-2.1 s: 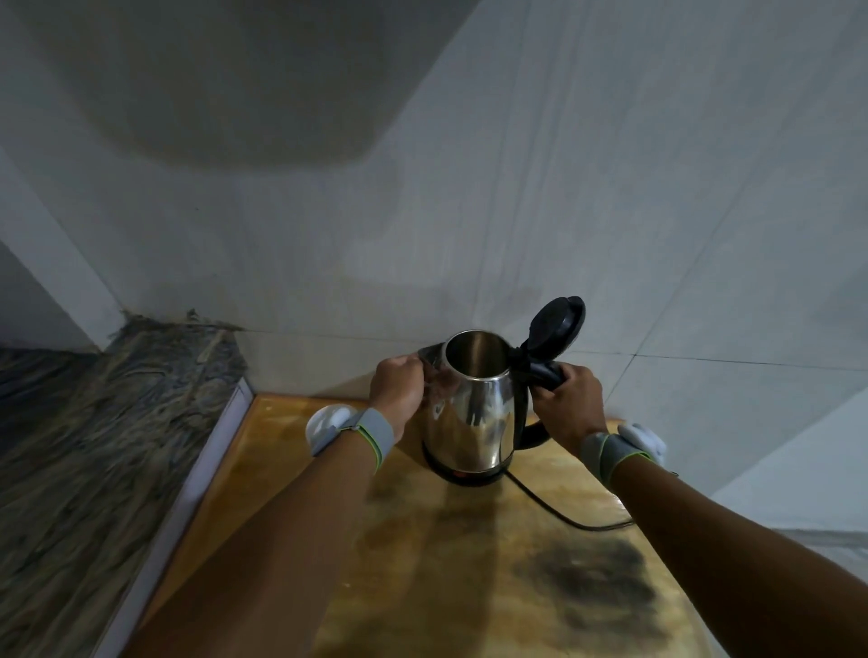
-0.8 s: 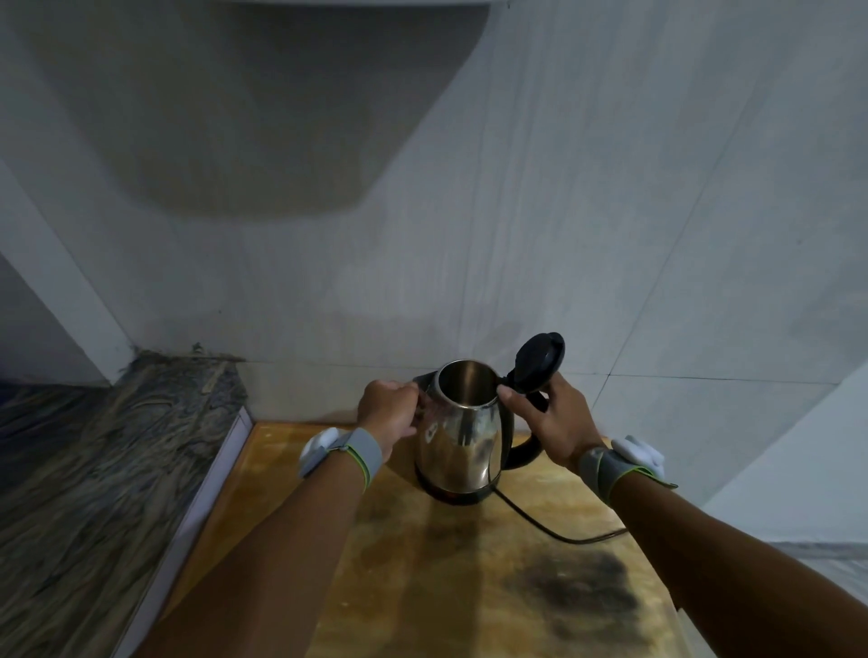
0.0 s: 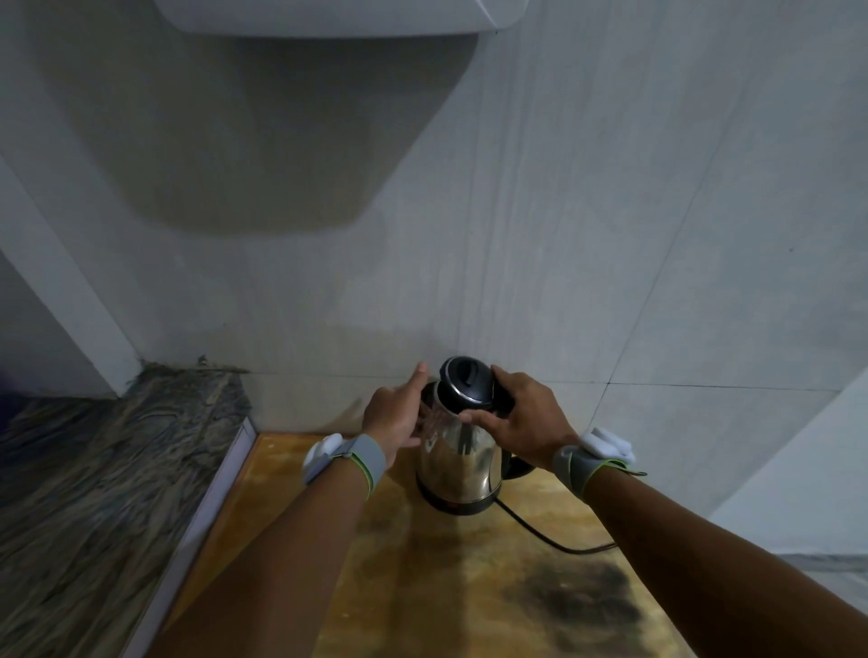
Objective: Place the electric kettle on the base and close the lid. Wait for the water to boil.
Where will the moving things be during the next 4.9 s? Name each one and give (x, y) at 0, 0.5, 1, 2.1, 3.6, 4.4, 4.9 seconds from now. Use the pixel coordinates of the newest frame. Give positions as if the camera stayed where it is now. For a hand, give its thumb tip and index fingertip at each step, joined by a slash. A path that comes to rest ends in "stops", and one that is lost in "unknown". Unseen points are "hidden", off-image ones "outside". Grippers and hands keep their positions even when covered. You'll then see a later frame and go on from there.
left hand: (423, 360)/(418, 391) (439, 376)/(427, 406) (439, 376)/(428, 402) (440, 380)/(428, 405) (440, 383)/(428, 421) (411, 459)/(406, 470) (431, 529)/(412, 506)
right hand: (460, 412)/(478, 379) (464, 398)/(482, 361) (465, 398)/(482, 362) (533, 382)/(526, 417) (531, 380)/(529, 409) (512, 461)/(529, 470) (490, 536)/(508, 524)

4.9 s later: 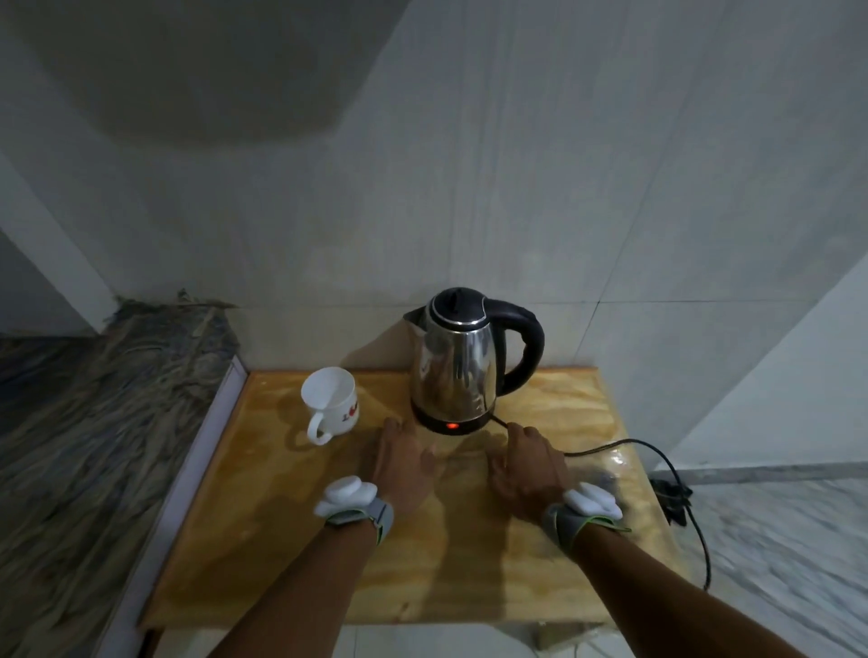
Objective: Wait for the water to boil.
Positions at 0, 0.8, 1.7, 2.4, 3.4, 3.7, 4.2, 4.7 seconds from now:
left hand: (431, 442)/(410, 425) (434, 490)/(410, 460) (435, 490)/(409, 456) (434, 490)/(410, 456) (434, 492)/(418, 455) stops
right hand: (488, 444)/(504, 435) (475, 489)/(489, 446) stops

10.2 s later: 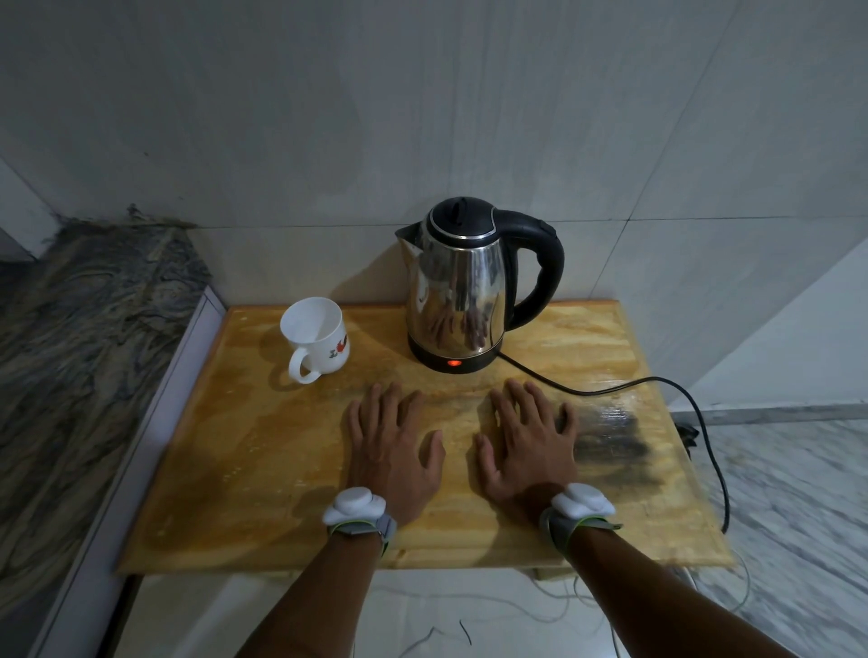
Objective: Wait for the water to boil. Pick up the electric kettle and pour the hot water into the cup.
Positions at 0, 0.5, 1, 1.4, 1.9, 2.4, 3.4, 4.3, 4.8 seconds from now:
left hand: (435, 436)/(417, 398) (436, 436)/(417, 398) (435, 436)/(418, 398) (436, 437)/(417, 400) (425, 429)/(405, 393) (430, 355)/(407, 331) (429, 231)/(407, 248) (407, 267)/(413, 291) (404, 266)/(404, 283)
right hand: (480, 436)/(496, 390) (480, 436)/(496, 391) (481, 436)/(496, 389) (481, 437)/(496, 392) (490, 440)/(501, 417) (490, 372)/(512, 355) (553, 214)/(582, 227) (560, 213)/(544, 257) (561, 218)/(543, 262)

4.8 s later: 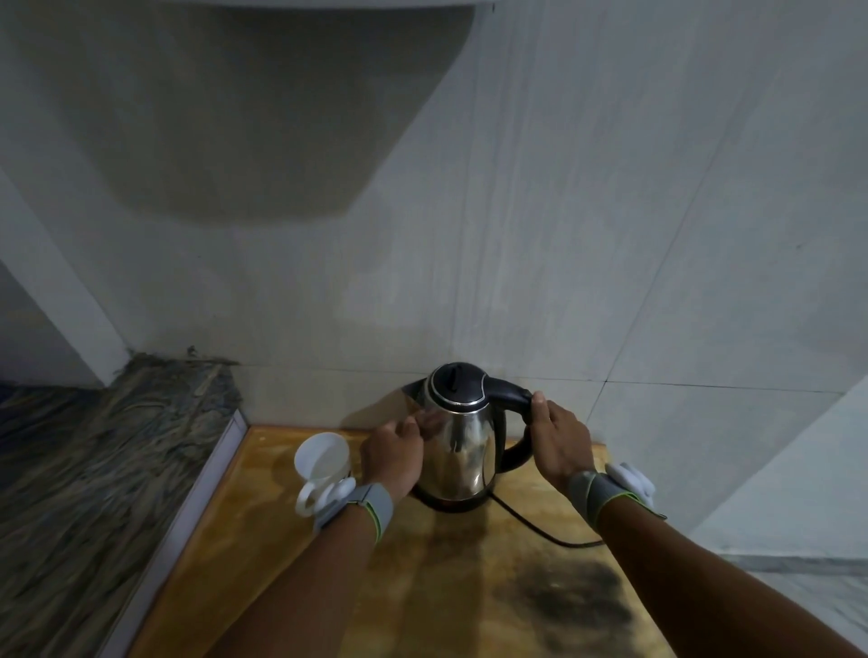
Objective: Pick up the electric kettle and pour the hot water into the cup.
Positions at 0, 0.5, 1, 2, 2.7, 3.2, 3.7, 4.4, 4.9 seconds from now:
steel electric kettle with black lid and handle: (457, 437) (457, 437) (456, 433) (445, 425) (401, 454) (401, 451) (400, 446) (392, 446) (391, 437)
left hand: (406, 418)/(407, 428) (407, 412)/(413, 421) (404, 417)/(412, 422) (374, 399)/(372, 399) (293, 475)/(281, 488) (298, 488)/(304, 481) (303, 487)/(301, 469) (301, 483)/(300, 469) (295, 483)/(299, 471)
right hand: (539, 392)/(526, 423) (517, 423)/(527, 414) (511, 419)/(510, 417) (500, 393)/(500, 395) (436, 398)/(440, 401) (418, 387)/(429, 388) (399, 383)/(410, 377) (375, 382)/(388, 370) (369, 377)/(379, 363)

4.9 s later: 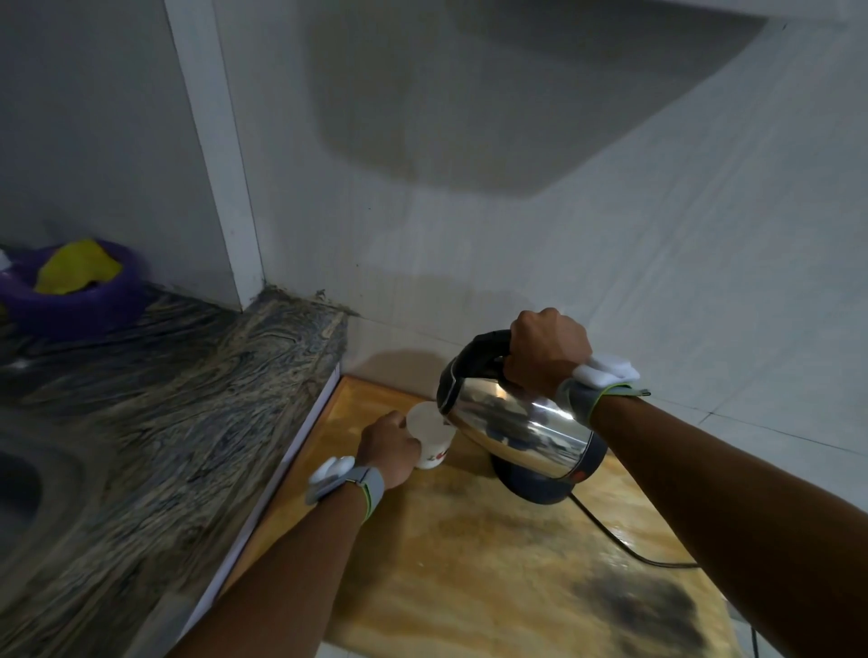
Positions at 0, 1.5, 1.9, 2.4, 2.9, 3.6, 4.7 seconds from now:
steel electric kettle with black lid and handle: (519, 419) (515, 411) (516, 411) (516, 408) stops
right hand: (509, 358)/(524, 348) (501, 353)/(513, 338) (503, 356)/(514, 340) (499, 350)/(509, 333) (494, 350)/(505, 337) (495, 346)/(504, 329) (494, 343)/(502, 330)

